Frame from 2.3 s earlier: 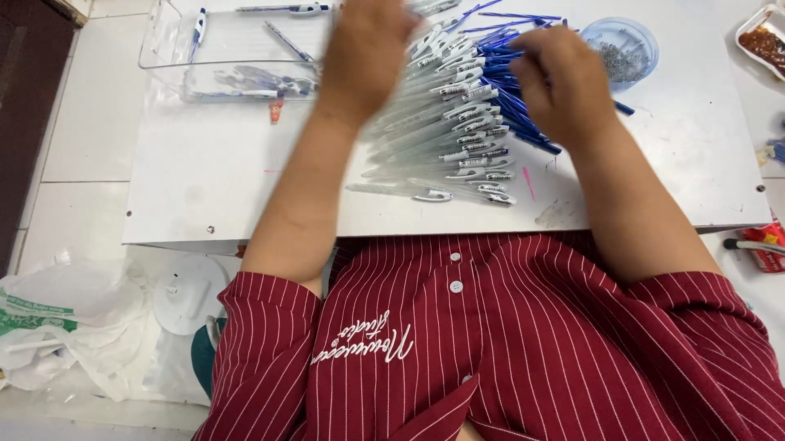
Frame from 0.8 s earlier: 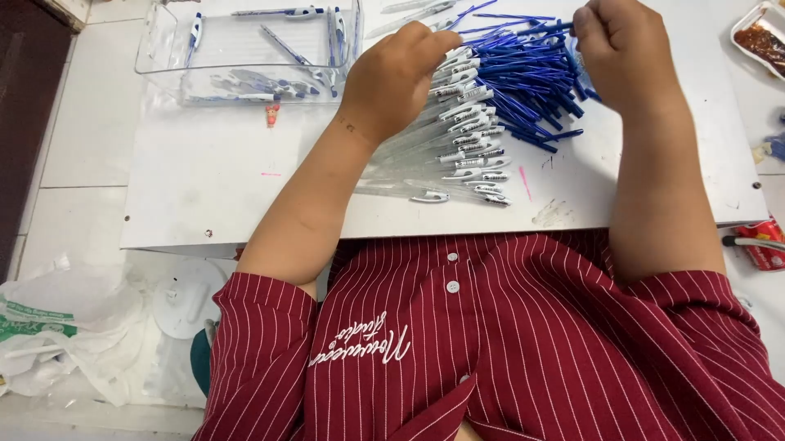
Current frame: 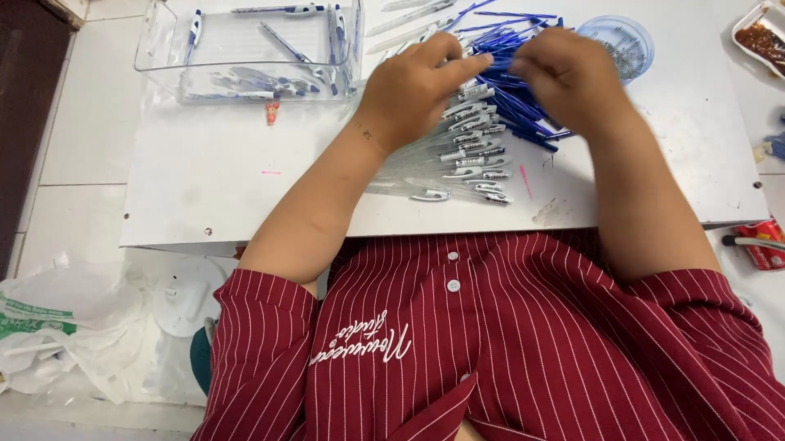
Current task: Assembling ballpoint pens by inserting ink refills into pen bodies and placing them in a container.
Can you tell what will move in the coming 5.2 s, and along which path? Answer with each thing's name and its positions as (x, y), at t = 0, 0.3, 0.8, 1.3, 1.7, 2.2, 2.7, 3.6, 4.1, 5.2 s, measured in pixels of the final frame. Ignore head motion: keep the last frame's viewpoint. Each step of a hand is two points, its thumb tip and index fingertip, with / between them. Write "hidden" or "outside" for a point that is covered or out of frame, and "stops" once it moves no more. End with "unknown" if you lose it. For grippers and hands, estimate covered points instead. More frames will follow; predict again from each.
clear pen with white clip: (287, 45) (287, 45) (287, 45) (287, 45) (287, 45) (287, 45) hidden hidden (316, 32) (480, 72)
left hand: (440, 74)/(485, 57) (425, 59)/(462, 48) (492, 74)/(495, 85) (463, 71)/(495, 63) (450, 73)/(470, 62) outside/(292, 32) (298, 19)/(285, 58) (295, 3)/(268, 62) (326, 7)/(279, 46) (482, 82)/(481, 68)
right hand: (514, 65)/(516, 63) (558, 48)/(554, 40) (510, 47)/(485, 107) (538, 22)/(512, 62) (603, 10)/(611, 35) (601, 20)/(618, 46) (598, 15)/(621, 46) outside (575, 10)/(579, 19) (491, 77)/(494, 86)

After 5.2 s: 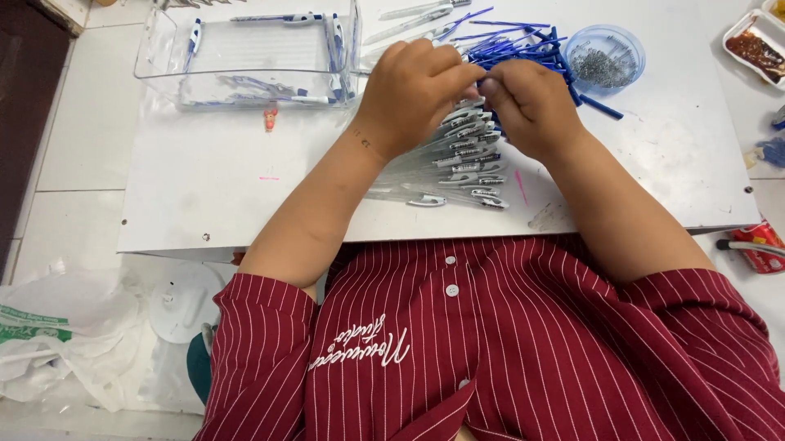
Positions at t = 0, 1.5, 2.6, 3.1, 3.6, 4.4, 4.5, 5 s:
clear pen with white clip: (476, 83) (470, 77) hidden hidden hidden (484, 83) (464, 68) hidden
left hand: (478, 91)/(477, 78) (454, 80)/(474, 67) (420, 64)/(458, 43) (433, 71)/(474, 52) (438, 57)/(482, 35) (480, 74)/(504, 80) (457, 75)/(494, 66) (427, 55)/(424, 28)
right hand: (487, 86)/(490, 95) (505, 71)/(504, 73) (529, 65)/(534, 54) (539, 44)/(530, 55) (534, 57)/(546, 38) (517, 40)/(504, 87) (536, 29)/(529, 67) (588, 37)/(598, 44)

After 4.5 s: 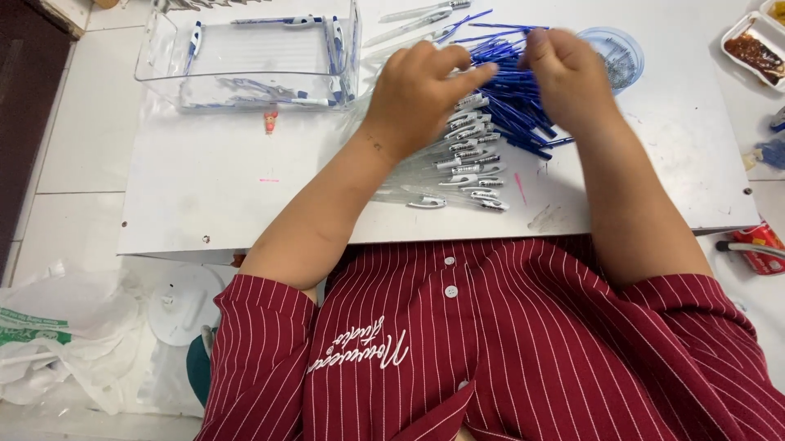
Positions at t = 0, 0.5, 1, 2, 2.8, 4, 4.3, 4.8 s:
clear pen with white clip: hidden hidden hidden (309, 45) (486, 81) (463, 88) (464, 85) (464, 80)
left hand: (457, 79)/(493, 69) (428, 59)/(424, 32) (335, 31)/(309, 90) (377, 7)/(346, 39) (480, 97)/(493, 70) (450, 81)/(475, 66) (448, 76)/(477, 59) (492, 85)/(497, 101)
right hand: (535, 33)/(528, 70) (587, 41)/(597, 48) (596, 31)/(626, 65) (552, 34)/(563, 44) (498, 77)/(496, 97) (545, 49)/(548, 56) (536, 64)/(540, 53) (505, 61)/(500, 114)

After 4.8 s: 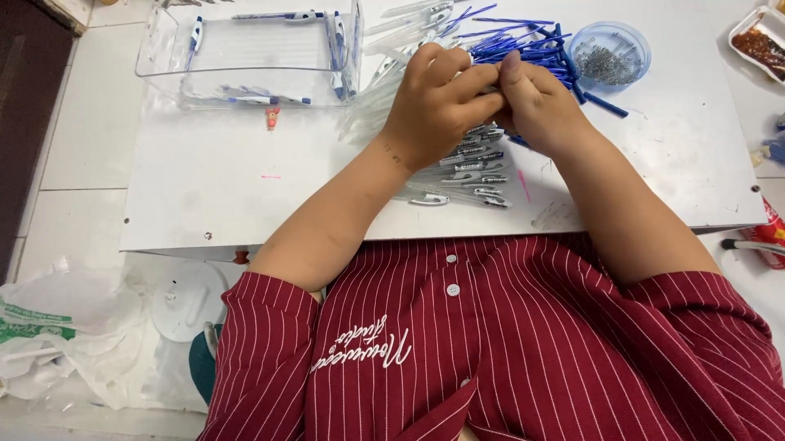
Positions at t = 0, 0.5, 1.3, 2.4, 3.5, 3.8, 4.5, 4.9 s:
clear pen with white clip: (464, 74) (442, 62) hidden hidden hidden hidden hidden hidden
clear pen with white clip: (266, 99) (266, 99) (266, 99) (286, 98) (411, 84) (421, 87) (485, 82) hidden
left hand: (492, 78)/(498, 95) (493, 80)/(498, 90) (402, 35)/(392, 21) (321, 24)/(299, 103) (490, 137)/(515, 49) (503, 102)/(509, 37) (476, 84)/(492, 72) (445, 63)/(487, 51)
right hand: (506, 54)/(501, 108) (507, 52)/(503, 104) (576, 27)/(588, 41) (597, 22)/(642, 54) (469, 117)/(468, 111) (497, 78)/(490, 73) (509, 69)/(514, 75) (563, 17)/(560, 43)

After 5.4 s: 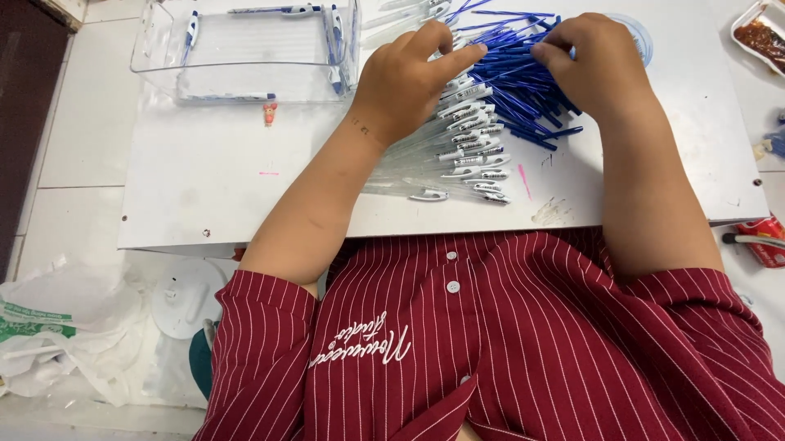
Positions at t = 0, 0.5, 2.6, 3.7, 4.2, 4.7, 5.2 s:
clear pen with white clip: hidden hidden hidden hidden (298, 61) (370, 61) (474, 61)
right hand: (539, 42)/(544, 46) (519, 49)/(521, 50) (594, 17)/(603, 44) (575, 22)/(586, 35) (565, 35)/(576, 40) (521, 45)/(518, 32) (501, 63)/(503, 57)

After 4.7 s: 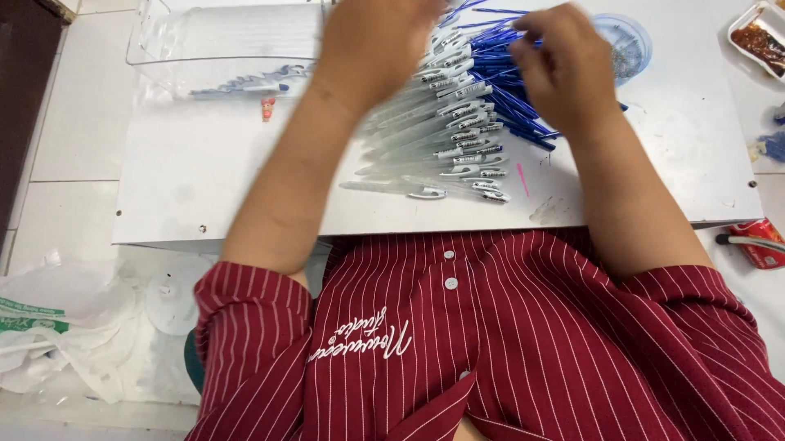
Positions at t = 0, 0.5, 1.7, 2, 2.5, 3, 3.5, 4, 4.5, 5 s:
clear pen with white clip: (369, 55) (473, 56) (484, 69) (487, 72) (488, 71) (488, 69) (489, 68) (459, 47) (456, 38) (453, 30)
left hand: (453, 22)/(474, 6) (468, 60)/(476, 52) (449, 60)/(495, 37) (464, 70)/(509, 46) (438, 60)/(482, 38) (444, 47)/(490, 29) (485, 56)/(499, 76) (455, 45)/(493, 53) (429, 23)/(463, 14) (491, 60)/(494, 82)
right hand: (520, 42)/(518, 28) (500, 59)/(502, 54) (515, 58)/(524, 29) (497, 60)/(501, 74) (593, 7)/(580, 27) (554, 15)/(557, 22) (521, 26)/(483, 73) (525, 41)/(533, 73) (586, 9)/(590, 28) (521, 25)/(506, 87)

